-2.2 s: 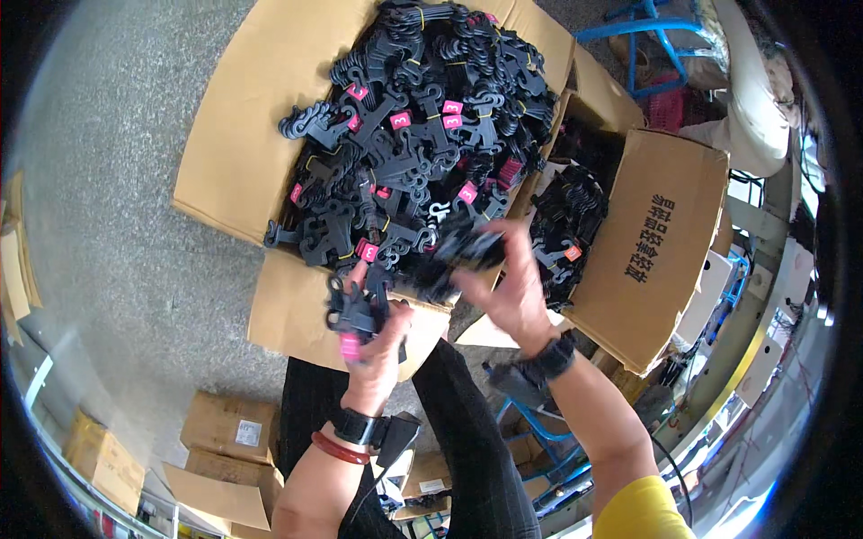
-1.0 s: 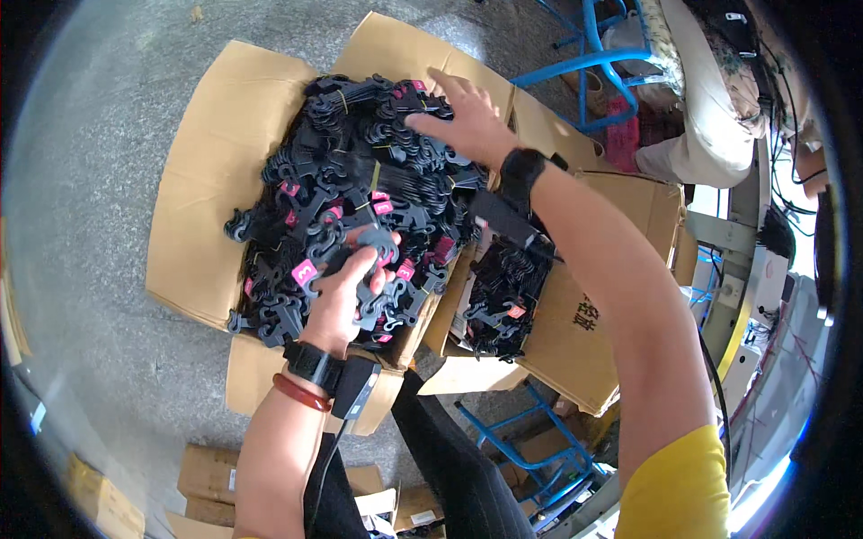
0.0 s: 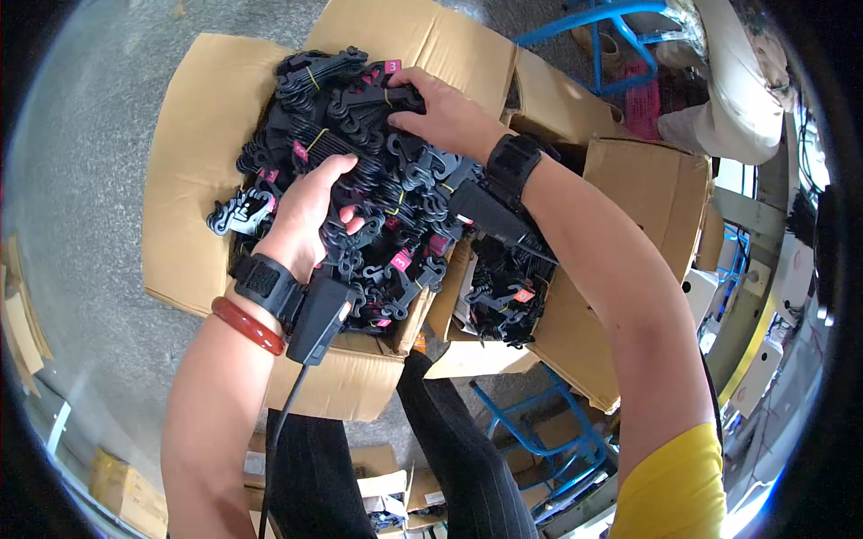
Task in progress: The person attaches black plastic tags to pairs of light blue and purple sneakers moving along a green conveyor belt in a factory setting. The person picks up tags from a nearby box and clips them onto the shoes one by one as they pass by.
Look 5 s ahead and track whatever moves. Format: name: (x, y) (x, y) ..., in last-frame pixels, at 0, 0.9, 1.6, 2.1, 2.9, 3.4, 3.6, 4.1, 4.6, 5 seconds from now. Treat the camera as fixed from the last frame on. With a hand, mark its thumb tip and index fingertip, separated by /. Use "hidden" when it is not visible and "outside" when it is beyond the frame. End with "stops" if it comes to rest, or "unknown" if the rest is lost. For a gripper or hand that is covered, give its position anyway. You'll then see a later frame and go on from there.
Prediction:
large bunch of black plastic tags: (337, 168) (355, 164) (296, 232) (172, 359) hidden (715, 483) (715, 461) (700, 415) (703, 420) (703, 429)
small bundle of black plastic tags: hidden hidden hidden (284, 242) hidden (713, 512) (710, 492) (701, 454) stops
left hand: (352, 154)/(352, 176) (388, 159)/(404, 180) (298, 270)/(327, 267) (193, 420)/(223, 401) unknown
right hand: (383, 117)/(389, 85) (381, 155)/(409, 102) (289, 232)/(336, 166) (171, 423)/(193, 285) unknown

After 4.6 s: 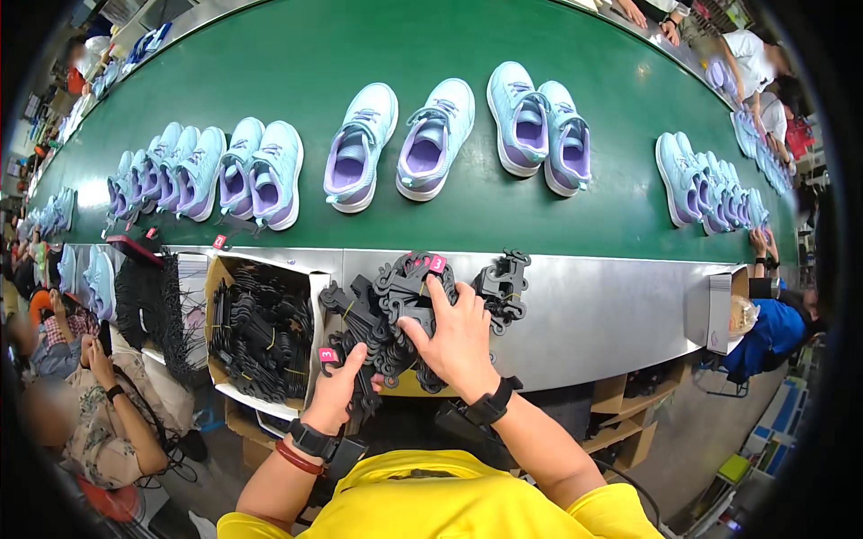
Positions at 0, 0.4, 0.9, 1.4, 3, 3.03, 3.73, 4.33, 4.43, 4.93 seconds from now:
large bunch of black plastic tags: (391, 321) (407, 320) (443, 314) stops
small bundle of black plastic tags: (502, 290) (502, 290) (502, 290) (502, 290) (567, 271) (571, 278) (607, 282) stops
black hanger tag with pink label: hidden hidden hidden hidden (612, 288) (619, 292) (606, 355) (681, 300) (686, 292) (620, 249)
black hanger tag with pink label: hidden hidden hidden hidden (561, 277) (568, 278) (610, 302) (619, 298) (625, 300) (660, 306)
light blue and purple sneaker: (360, 147) (360, 147) (360, 147) (353, 131) (579, 175) (579, 175) (579, 175) (579, 175) (579, 175) (571, 161)
light blue and purple sneaker: (434, 137) (434, 137) (434, 137) (433, 134) (598, 156) stops
light blue and purple sneaker: (518, 117) (518, 117) (518, 117) (523, 116) (637, 144) stops
light blue and purple sneaker: (564, 137) (564, 137) (564, 137) (562, 123) (662, 163) stops
left hand: (363, 347)/(372, 354) (357, 358)/(352, 340) (326, 265)/(313, 218) (382, 177)/(377, 145) (573, 286)/(562, 226) (579, 284)/(571, 225) (604, 315)/(615, 287) (607, 334)/(632, 303) (615, 339)/(636, 310) (540, 215)/(561, 194)
right hand: (408, 322)/(436, 278) (440, 319)/(462, 276) (550, 185)/(553, 141) (534, 180)/(540, 161) (549, 271)/(546, 239) (553, 277)/(551, 245) (598, 353)/(600, 337) (668, 298)/(671, 292) (671, 291)/(669, 280) (607, 241)/(587, 219)

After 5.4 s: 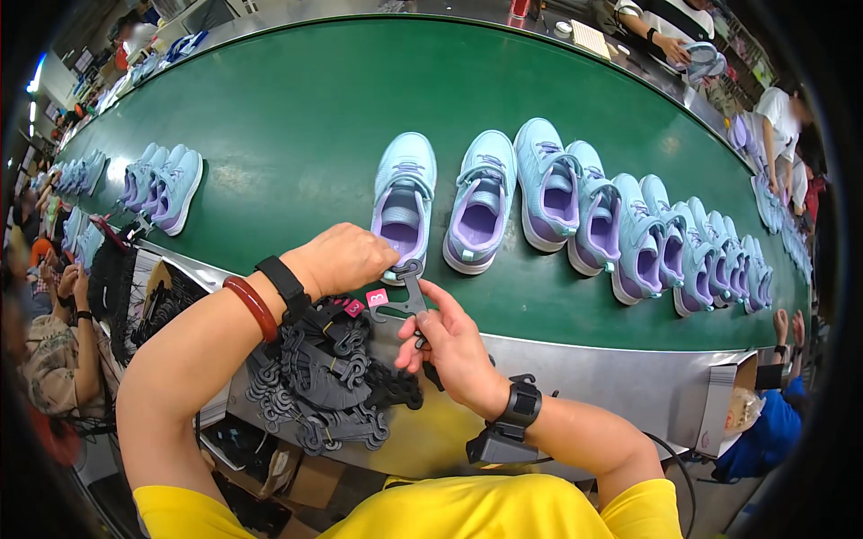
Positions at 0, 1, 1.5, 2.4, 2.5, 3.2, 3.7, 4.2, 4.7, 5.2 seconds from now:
black hanger tag with pink label: (411, 299) (408, 294) (409, 241) (407, 234) (406, 240) (410, 251) stops
black hanger tag with pink label: (568, 406) (568, 406) (568, 406) (568, 406) (568, 406) (576, 374) (595, 325) (581, 253) (565, 274) (558, 275)
light blue and purple sneaker: (403, 202) (369, 183) (390, 183) (388, 169) (390, 169) (407, 169) stops
light blue and purple sneaker: (480, 201) (480, 201) (480, 196) (456, 178) stops
light blue and purple sneaker: (546, 183) (546, 183) (546, 183) (546, 183) (546, 183) (546, 183) (546, 183) (546, 183) (515, 166) (531, 173)
left hand: (377, 267)/(378, 261) (377, 259)/(375, 251) (371, 252)/(403, 233) (365, 242)/(397, 229) (365, 244)/(398, 229) (493, 258)/(512, 253) (583, 299)/(576, 301) (525, 217)/(545, 197) (523, 244)/(525, 238) (527, 244)/(537, 238)
right hand: (420, 313)/(420, 286) (420, 315)/(410, 286) (468, 235)/(466, 215) (452, 240)/(452, 209) (454, 240)/(447, 204) (574, 376)/(566, 344) (591, 353)/(598, 330) (573, 275)/(571, 285) (558, 295)/(560, 305) (563, 290)/(561, 297)

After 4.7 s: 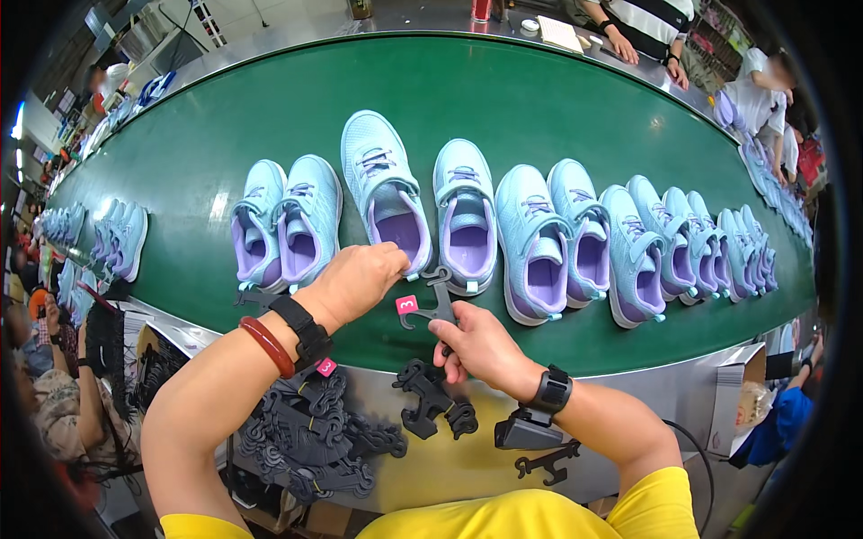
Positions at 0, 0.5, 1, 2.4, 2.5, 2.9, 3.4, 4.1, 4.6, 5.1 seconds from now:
black hanger tag with pink label: (437, 302) (415, 307) (404, 275) stops
black hanger tag with pink label: (546, 462) (546, 462) (546, 462) (575, 459) (577, 458) (602, 400) (562, 327) (531, 356) (521, 317) (530, 299)
light blue and purple sneaker: (384, 191) (399, 196) (391, 215) (370, 191) stops
light blue and purple sneaker: (464, 216) (464, 216) (463, 211) (451, 196) stops
light blue and purple sneaker: (530, 244) (530, 244) (530, 244) (530, 244) (530, 244) (530, 244) (515, 239) (520, 240) (521, 238) (507, 245)
light blue and purple sneaker: (578, 232) (578, 232) (578, 232) (578, 232) (578, 232) (578, 232) (578, 232) (578, 232) (578, 232) (575, 209)
left hand: (396, 273)/(398, 266) (393, 274)/(406, 265) (362, 284)/(393, 268) (482, 320)/(514, 308) (489, 325)/(515, 312) (496, 306)/(526, 286) (503, 311)/(511, 296) (505, 309)/(509, 301) (497, 322)/(528, 297) (486, 317)/(508, 294)
right hand: (433, 324)/(442, 333) (425, 322)/(428, 328) (468, 288)/(473, 272) (592, 459)/(595, 441) (591, 456)/(595, 442) (618, 399)/(602, 384) (566, 317)/(560, 334) (534, 334)/(517, 346) (565, 294)/(557, 294) (559, 298)/(568, 276)

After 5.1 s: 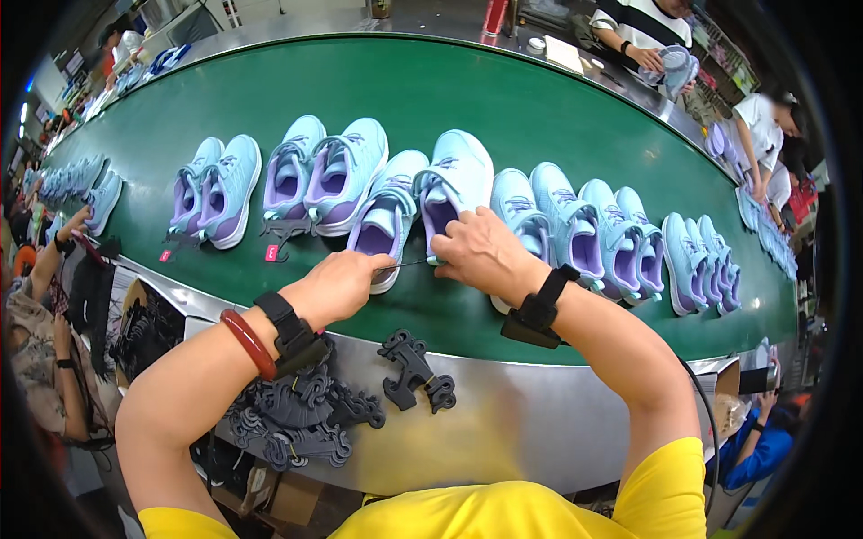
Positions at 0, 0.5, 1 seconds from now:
small bundle of black plastic tags: (415, 372) (415, 372) (454, 407)
light blue and purple sneaker: (386, 216) (399, 190) (407, 215)
light blue and purple sneaker: (456, 186) (455, 186) (471, 209)
left hand: (364, 281)/(391, 264) (374, 262)/(416, 248) (391, 368)/(445, 337)
right hand: (441, 272)/(450, 251) (471, 243)/(462, 219) (454, 405)/(449, 366)

